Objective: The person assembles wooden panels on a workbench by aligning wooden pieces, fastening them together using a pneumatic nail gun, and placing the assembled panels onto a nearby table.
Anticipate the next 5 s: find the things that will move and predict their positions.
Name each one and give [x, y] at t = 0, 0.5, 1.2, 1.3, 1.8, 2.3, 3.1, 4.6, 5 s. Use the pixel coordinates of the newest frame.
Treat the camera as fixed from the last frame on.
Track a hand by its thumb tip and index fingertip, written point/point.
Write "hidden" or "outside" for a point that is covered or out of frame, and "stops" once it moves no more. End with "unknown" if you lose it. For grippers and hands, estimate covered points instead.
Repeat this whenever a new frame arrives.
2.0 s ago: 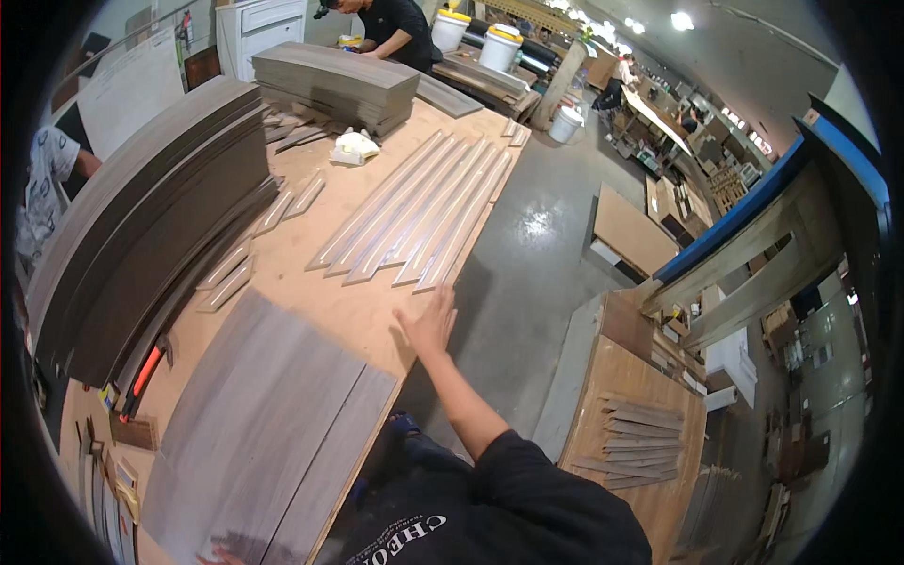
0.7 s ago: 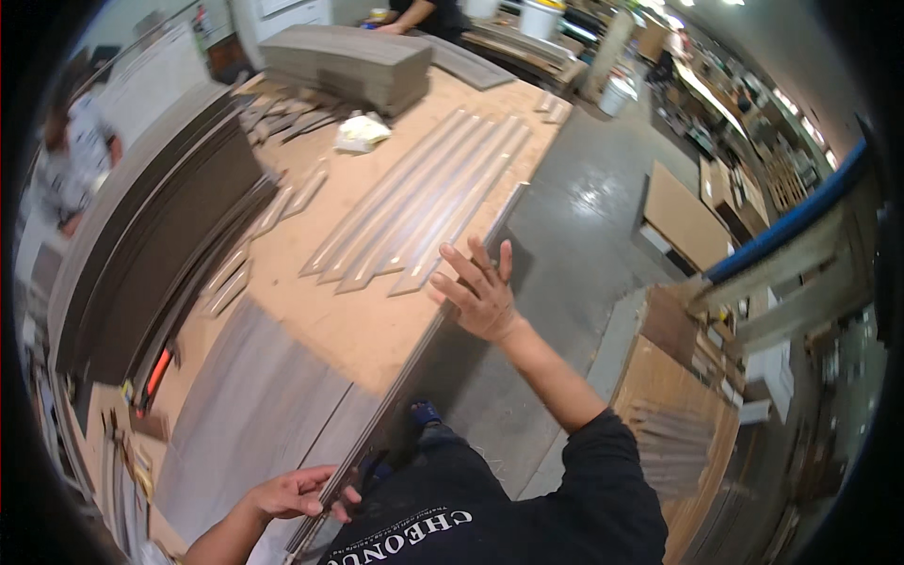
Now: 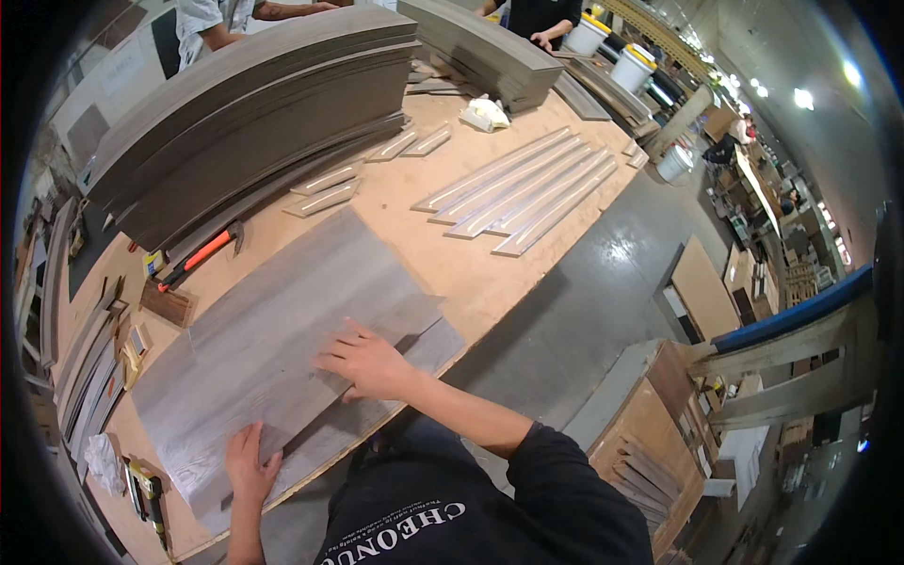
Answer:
long grey mitered wooden strip: [322, 393] [342, 380] [333, 387] [337, 386] [318, 403] stops
short grey mitered wooden strip: [326, 179] [326, 179] [326, 179] [326, 179] [321, 184] [371, 249] [387, 337] [413, 309] [407, 289]
left hand: [281, 460]/[259, 424] [284, 458]/[269, 425] [281, 449]/[262, 404] [293, 401]/[280, 352] [289, 221]/[291, 201] [381, 305]/[373, 278] [353, 352]/[368, 322] [388, 354]/[389, 316] [402, 218]/[407, 199]
right hand: [350, 389]/[327, 356] [442, 324]/[441, 309] [437, 322]/[439, 314] [441, 318]/[443, 308] [451, 315]/[452, 303] [390, 313]/[394, 274] [408, 371]/[416, 330] [440, 324]/[443, 315] [463, 320]/[467, 301]

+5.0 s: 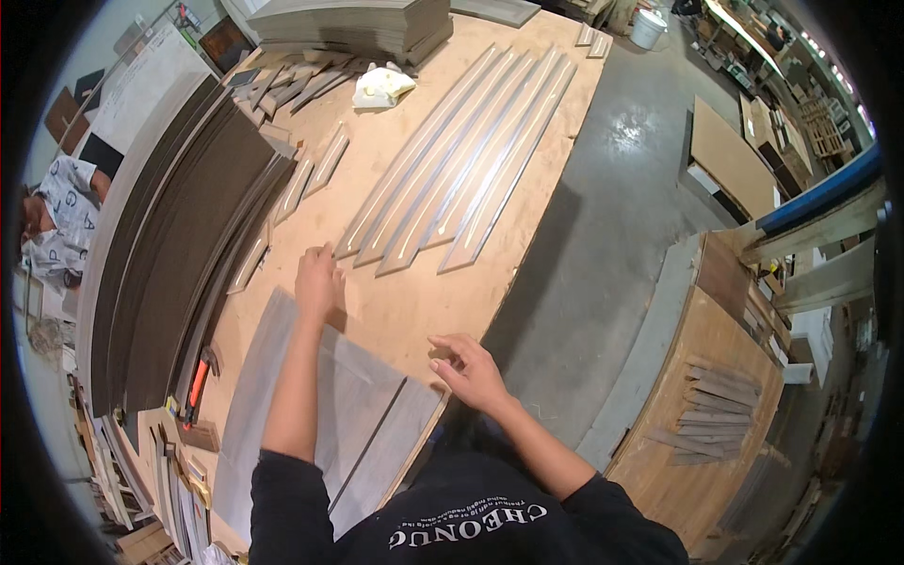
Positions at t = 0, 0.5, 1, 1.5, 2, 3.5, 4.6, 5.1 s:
long grey mitered wooden strip: [411, 148] [398, 211] [239, 321] [147, 423] [279, 446] [296, 404] [299, 420] [299, 420]
short grey mitered wooden strip: [249, 264] [249, 264] [249, 264] [249, 264] [249, 264] [249, 264] [269, 301] [254, 476]
left hand: [336, 265]/[331, 242] [322, 380]/[314, 375] [176, 460]/[202, 403] unknown
right hand: [435, 364]/[434, 338] [408, 226]/[374, 224] [283, 435]/[239, 440] [227, 496]/[221, 464] [291, 451]/[261, 418] [407, 360]/[409, 350] [340, 362]/[335, 329] [279, 506]/[255, 474]

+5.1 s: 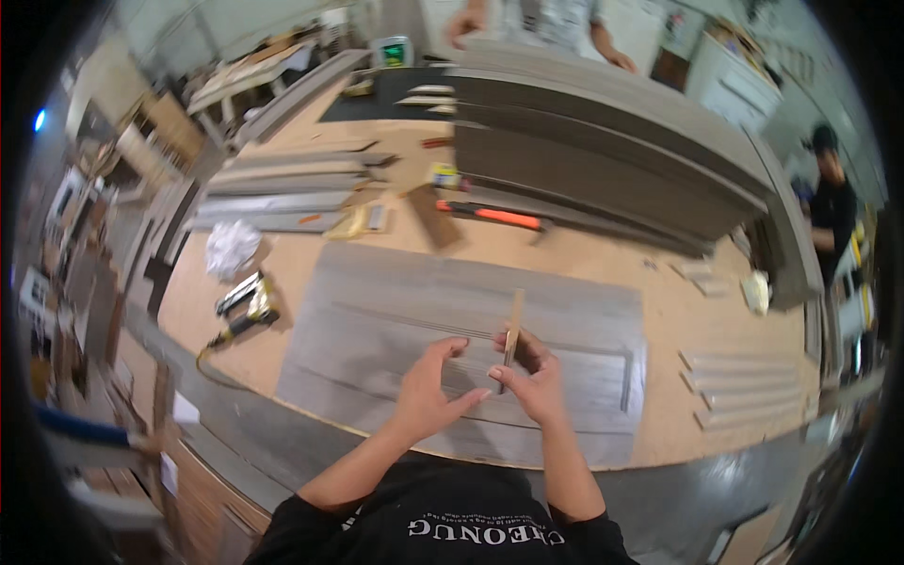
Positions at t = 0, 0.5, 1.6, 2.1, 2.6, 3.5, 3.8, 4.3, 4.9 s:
long grey mitered wooden strip: [459, 431] [459, 431] [459, 431] [484, 426] [451, 414] [393, 433] [395, 431] [389, 438] [373, 432]
short grey mitered wooden strip: [636, 383] [636, 383] [636, 383] [634, 374] [595, 327] [497, 399] [495, 394] [499, 377] [500, 358]
long grey mitered wooden strip: [473, 328] [473, 328] [473, 328] [487, 334] [451, 313] [397, 331] [396, 328] [392, 325] [387, 327]
short grey mitered wooden strip: [511, 336] [311, 331] [326, 353] [305, 367] [325, 379] [317, 383] [317, 382] [330, 380] [342, 378]
grey wood-grain panel: [469, 376] [469, 376] [469, 376] [486, 380] [450, 363] [397, 380] [396, 379] [386, 379] [373, 376]
left hand: [483, 392]/[463, 346] [329, 370]/[311, 346] [334, 383]/[317, 373] [299, 397]/[297, 396] [318, 424]/[317, 414] [337, 432]/[323, 417] [334, 430]/[321, 418] [339, 437]/[333, 429] [339, 441]/[336, 430]
right hand: [491, 375]/[501, 331] [368, 368]/[343, 324] [430, 343]/[442, 320] [642, 370]/[645, 367] [614, 302]/[627, 278] [357, 429]/[333, 407] [359, 428]/[333, 413] [365, 432]/[341, 415] [361, 442]/[349, 414]

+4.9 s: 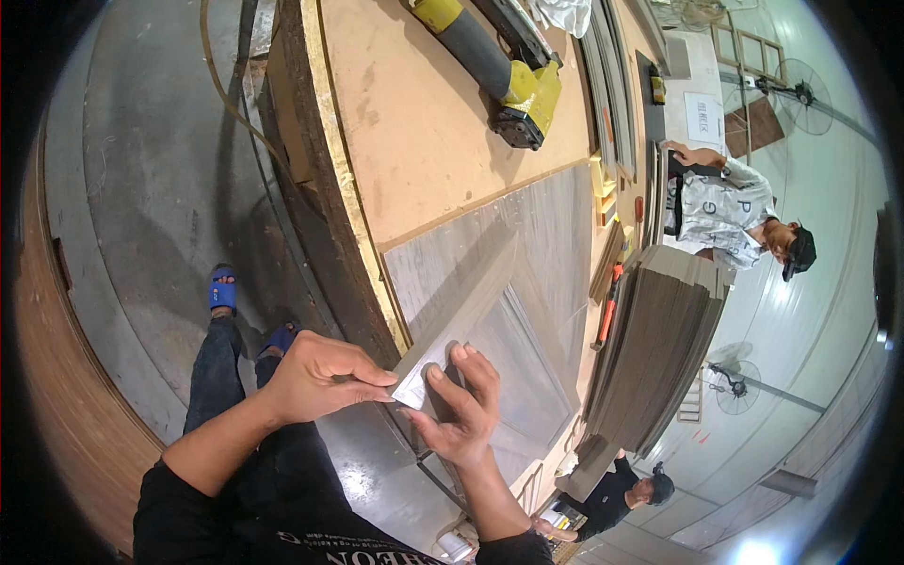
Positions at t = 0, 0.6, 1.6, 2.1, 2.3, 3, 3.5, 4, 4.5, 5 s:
long grey mitered wooden strip: [494, 452] [496, 443] [524, 448] [515, 458] [516, 458] [518, 458] [525, 451] [515, 442] [484, 479] [518, 492]
short grey mitered wooden strip: [562, 428] [558, 431] [607, 455] [589, 450] [587, 449] [585, 449] [611, 460] [603, 470] [604, 438] [611, 433]
long grey mitered wooden strip: [548, 325] [545, 325] [569, 363] [563, 343] [560, 337] [563, 342] [571, 359] [557, 360] [506, 396] [519, 446]
short grey mitered wooden strip: [455, 308] [456, 308] [448, 304] [445, 299] [445, 298] [448, 308] [445, 299] [425, 278] [334, 464] [396, 505]
grey wood-grain panel: [514, 370] [514, 377] [538, 400] [531, 395] [530, 392] [532, 395] [538, 401] [528, 394] [490, 432] [510, 464]
yellow pneumatic nail gun: [494, 64] [494, 64] [415, 179] [282, 329] [287, 331] [304, 327] [319, 323] [530, 65] stops
left hand: [385, 399]/[390, 378] [387, 399]/[397, 369] [382, 209]/[463, 142] [273, 380]/[268, 307] [286, 383]/[290, 331] unknown
right hand: [400, 409]/[430, 371] [403, 406]/[432, 369] [397, 390]/[421, 356] [400, 393]/[425, 361] [399, 394]/[424, 359] [400, 396]/[427, 362] [399, 387]/[421, 352] [488, 431]/[512, 451] [501, 437]/[501, 444] [381, 508]/[420, 496]

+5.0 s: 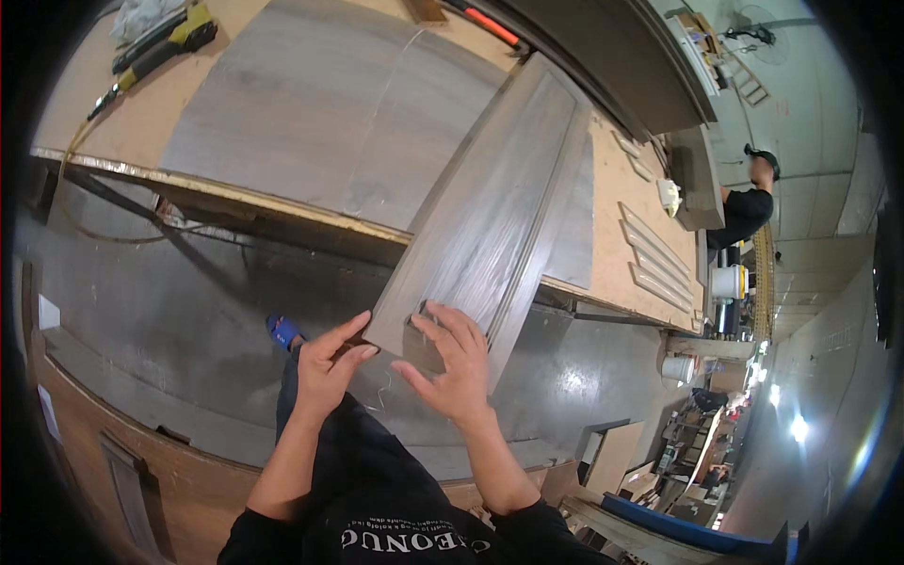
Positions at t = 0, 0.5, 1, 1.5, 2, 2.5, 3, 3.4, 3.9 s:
long grey mitered wooden strip: [544, 233] [544, 229] [556, 219] [552, 224] [555, 237] [551, 232] [557, 217] [554, 209] [549, 209]
short grey mitered wooden strip: [564, 81] [555, 84] [580, 73] [576, 64] [590, 83] [588, 74] [572, 58] [572, 59] [561, 59]
long grey mitered wooden strip: [459, 177] [454, 177] [465, 163] [462, 164] [465, 177] [458, 166] [468, 168] [474, 161] [467, 174]
grey wood-grain panel: [497, 209] [496, 207] [508, 195] [506, 194] [509, 209] [504, 200] [511, 193] [512, 184] [507, 192]
yellow pneumatic nail gun: [167, 40] [167, 40] [167, 40] [167, 40] [167, 40] [167, 40] [172, 44] [168, 101] [284, 304]
left hand: [367, 351]/[365, 317] [369, 343]/[372, 313] [373, 341]/[374, 318] [365, 345]/[368, 319] [362, 345]/[363, 319] [356, 336]/[355, 313] [170, 74]/[177, 37] [142, 130]/[153, 86] [279, 340]/[275, 292]
right hand: [402, 362]/[420, 317] [401, 353]/[414, 316] [405, 346]/[411, 315] [404, 347]/[419, 309] [398, 355]/[414, 314] [387, 347]/[402, 306] [409, 357]/[414, 322] [404, 357]/[409, 321] [403, 363]/[409, 327]

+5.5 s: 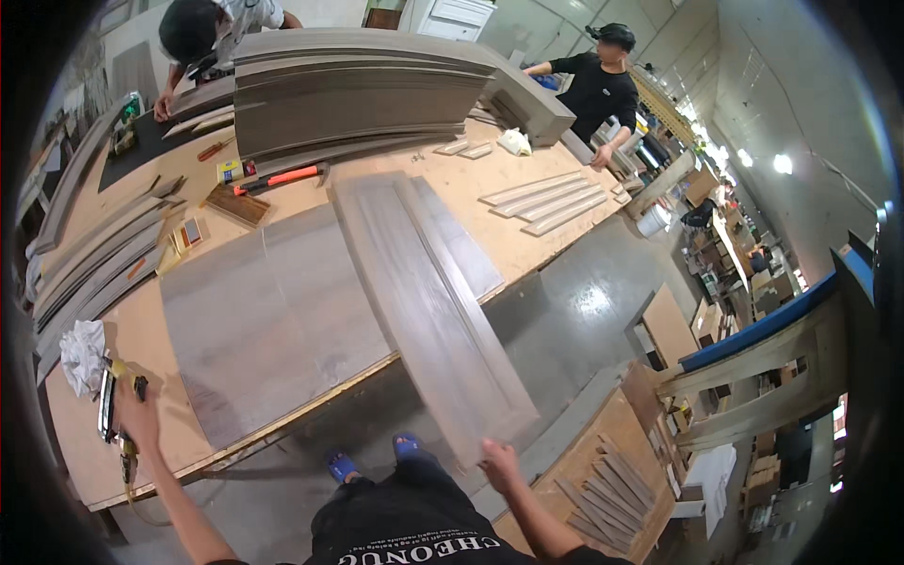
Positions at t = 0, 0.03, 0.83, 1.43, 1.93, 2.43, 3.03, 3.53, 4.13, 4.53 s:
long grey mitered wooden strip: [463, 299] [468, 299] [399, 285] [301, 281] [287, 316] [283, 321] [303, 292] [301, 298] [294, 325] [282, 320]
short grey mitered wooden strip: [370, 181] [370, 183] [251, 349] [267, 425] [276, 421] [275, 419] [278, 411] [278, 408] [279, 417] [275, 417]
long grey mitered wooden strip: [387, 322] [394, 323] [412, 357] [367, 331] [379, 347] [371, 352] [353, 360] [352, 360] [352, 375] [362, 352]
short grey mitered wooden strip: [500, 436] [512, 438] [532, 292] [425, 192] [391, 243] [381, 255] [391, 244] [389, 252] [379, 279] [366, 252]
grey wood-grain panel: [424, 311] [429, 312] [403, 323] [331, 312] [331, 339] [328, 341] [338, 308] [337, 310] [326, 335] [321, 339]
left hand: [152, 393]/[129, 369] [157, 384]/[135, 361] [235, 366]/[220, 370] [283, 451]/[270, 446] [328, 447]/[307, 449] [330, 448]/[309, 451] [337, 430]/[296, 439] [336, 428]/[296, 433] [335, 436]/[297, 441] [323, 437]/[294, 436]
right hand: [486, 440]/[485, 441] [498, 442]/[498, 445] [525, 303]/[533, 292] [355, 264]/[350, 231] [338, 423]/[304, 418] [339, 422]/[307, 424] [258, 359]/[238, 338] [260, 360]/[241, 344] [286, 382]/[250, 358] [341, 428]/[299, 426]

